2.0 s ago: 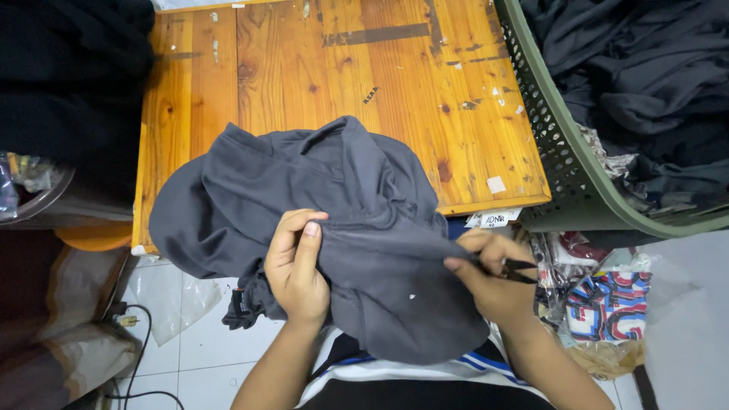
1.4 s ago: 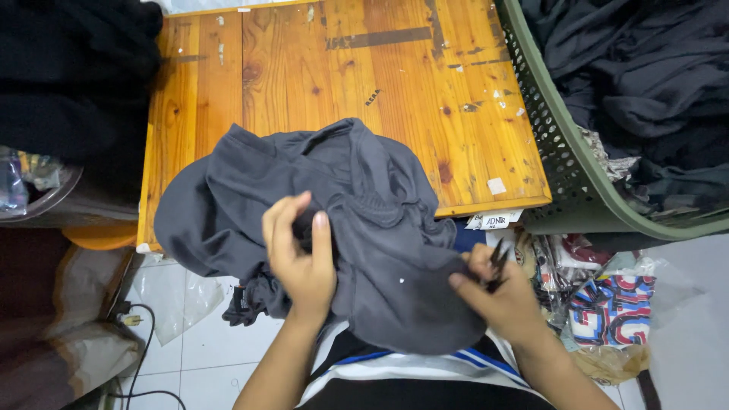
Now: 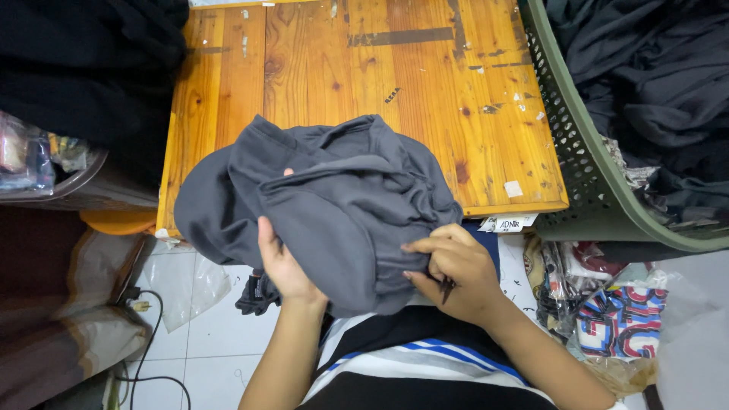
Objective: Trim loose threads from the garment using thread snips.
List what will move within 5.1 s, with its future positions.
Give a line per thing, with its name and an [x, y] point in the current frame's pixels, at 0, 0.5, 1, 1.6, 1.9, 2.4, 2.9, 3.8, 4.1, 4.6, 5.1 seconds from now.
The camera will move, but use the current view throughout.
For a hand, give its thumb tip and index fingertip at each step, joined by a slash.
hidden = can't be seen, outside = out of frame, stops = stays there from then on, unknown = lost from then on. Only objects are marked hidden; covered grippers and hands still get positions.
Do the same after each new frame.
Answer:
dark gray garment: [325, 210] [321, 212] [321, 213] [337, 213] [333, 204] [331, 205] [323, 207] [367, 239] [331, 245] [341, 238] [336, 239]
black thread snips: [447, 287] [456, 274] [480, 264] [516, 106] [479, 99] [476, 113] [439, 234] [582, 226] [512, 286] [572, 237] [549, 243]
left hand: [271, 222]/[291, 193] [350, 278]/[344, 278] [260, 264]/[267, 241] [268, 248]/[268, 219] [234, 183]/[223, 169] [309, 216]/[309, 201] [260, 158]/[257, 162] [289, 241]/[288, 210] [449, 292]/[429, 229] [426, 271]/[421, 247] [445, 283]/[448, 271]
right hand: [404, 274]/[447, 281] [420, 261]/[456, 270] [439, 250]/[474, 266] [473, 109]/[500, 127] [454, 107]/[473, 121] [454, 115]/[468, 127] [405, 239]/[440, 237] [528, 229]/[559, 242] [445, 317]/[502, 292] [524, 232]/[547, 247] [503, 235]/[527, 249]

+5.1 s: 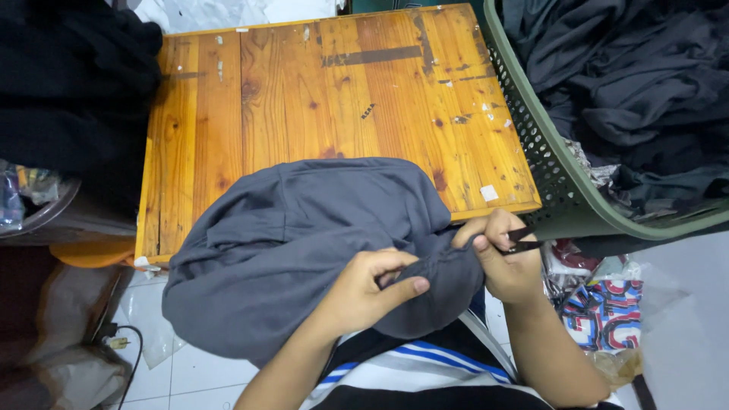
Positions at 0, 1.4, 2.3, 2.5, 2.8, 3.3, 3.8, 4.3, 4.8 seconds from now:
dark gray garment: [317, 251] [291, 256] [290, 256] [290, 258] [287, 258] stops
black thread snips: [519, 240] hidden [476, 244] [468, 251] [441, 250] [404, 248] [404, 247] [403, 251] hidden
left hand: [425, 286]/[428, 274] [409, 292]/[399, 273] [407, 268]/[410, 236] [408, 261]/[412, 245] [398, 243]/[404, 242] [389, 239]/[392, 247] [393, 239]/[396, 250] [392, 240]/[393, 250] [381, 239]/[387, 256]
right hand: [476, 235]/[500, 248] [407, 255]/[455, 283] [417, 234]/[453, 257] [410, 236]/[452, 262] [480, 273]/[457, 257] [411, 232]/[434, 248] [410, 233]/[433, 245] [404, 243]/[429, 243] [416, 233]/[440, 249]

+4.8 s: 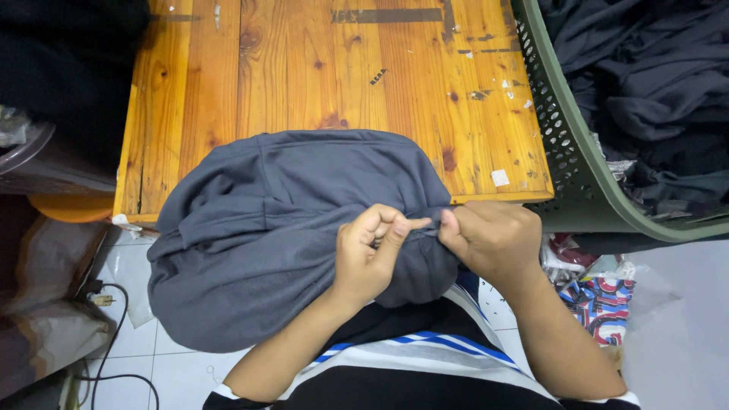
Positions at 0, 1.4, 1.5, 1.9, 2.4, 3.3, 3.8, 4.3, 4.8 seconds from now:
dark gray garment: [296, 228] [299, 225] [300, 226] [300, 223] [301, 221] [317, 210] stops
black thread snips: hidden [477, 246] [477, 246] [486, 250] [466, 305] hidden hidden hidden hidden
left hand: [403, 218]/[408, 236] [405, 253]/[408, 258] [408, 257]/[409, 260] [408, 243]/[408, 252] [411, 252]/[414, 260] [409, 305]/[399, 313] [411, 303]/[402, 313] [413, 303]/[403, 314] [406, 311]/[402, 316]
right hand: [439, 215]/[460, 234] [434, 231]/[469, 259] [434, 230]/[468, 258] [444, 227]/[473, 260] [424, 280]/[465, 292] [451, 311]/[442, 313] [432, 304]/[456, 321] [428, 305]/[453, 321] [435, 300]/[455, 317]

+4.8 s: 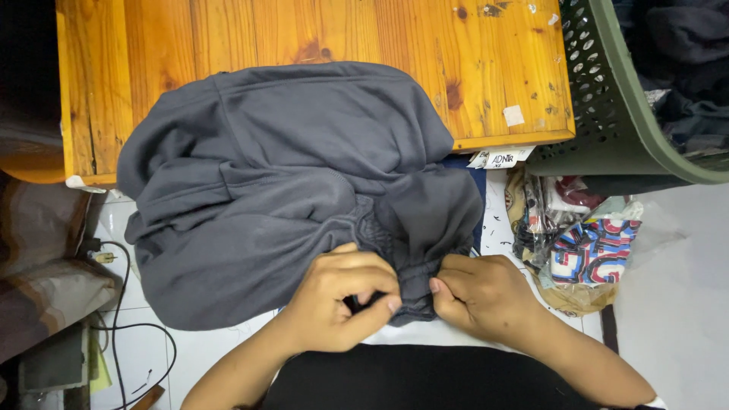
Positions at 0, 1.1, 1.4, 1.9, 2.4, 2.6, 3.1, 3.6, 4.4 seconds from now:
left hand: [401, 301]/[396, 306] [408, 309]/[402, 310] [412, 307]/[407, 312] [411, 307]/[406, 310] [398, 288]/[390, 303] [405, 295]/[405, 304] [403, 315]/[407, 316] [377, 295]/[376, 309] [402, 312]/[403, 314]
right hand: [434, 279]/[456, 295] [436, 281]/[460, 299] [434, 281]/[460, 299] [433, 280]/[459, 299] [438, 278]/[461, 293] [441, 278]/[461, 292] [454, 273]/[466, 292] stops

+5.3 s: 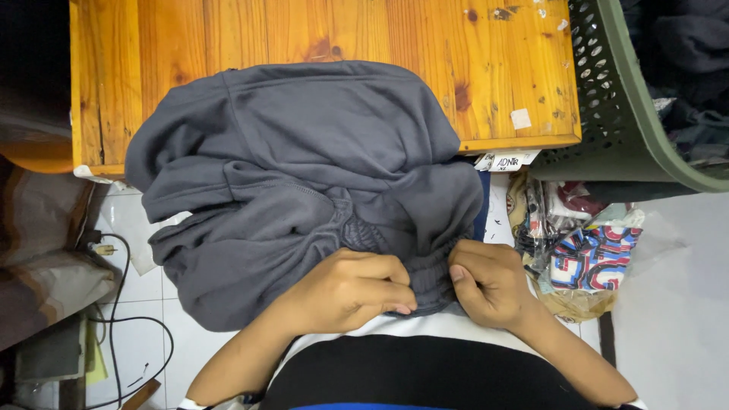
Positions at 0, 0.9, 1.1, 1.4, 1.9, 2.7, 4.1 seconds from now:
left hand: [408, 300]/[410, 309] [390, 289]/[389, 288] [399, 291]/[408, 292] [402, 299]/[422, 302] [398, 288]/[406, 295] [407, 296]/[408, 300] [161, 186]/[154, 192]
right hand: [454, 264]/[465, 286] [453, 263]/[463, 285] [453, 263]/[463, 284] [453, 263]/[463, 285] [454, 263]/[463, 284] [425, 275]/[457, 297] [452, 264]/[477, 293]

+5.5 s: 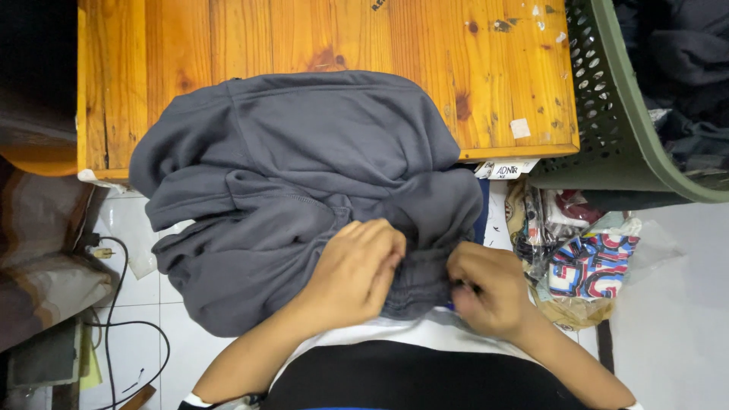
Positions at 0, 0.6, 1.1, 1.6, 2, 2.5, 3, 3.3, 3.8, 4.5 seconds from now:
dark gray garment: [305, 196] [304, 197] [316, 202] [309, 205] [319, 220] [303, 217] stops
black thread snips: hidden [546, 207] [569, 202] [531, 246] [581, 263] [494, 323] [510, 293] [520, 271] [487, 289] [484, 314]
left hand: [389, 259]/[392, 261] [387, 260]/[373, 230] [341, 246]/[294, 234] [328, 258]/[331, 273] [293, 265]/[279, 255] [404, 264]/[396, 230] [419, 241]/[409, 241] [426, 251]/[423, 245] [429, 259]/[432, 248] [426, 282]/[429, 253]
right hand: [455, 321]/[465, 286] [498, 201]/[526, 222] [497, 190]/[535, 216] [479, 224]/[516, 240] [547, 213]/[581, 252] [466, 263]/[494, 274] [442, 283]/[493, 294] [446, 242]/[499, 279] [447, 246]/[479, 279] [445, 267]/[486, 294]

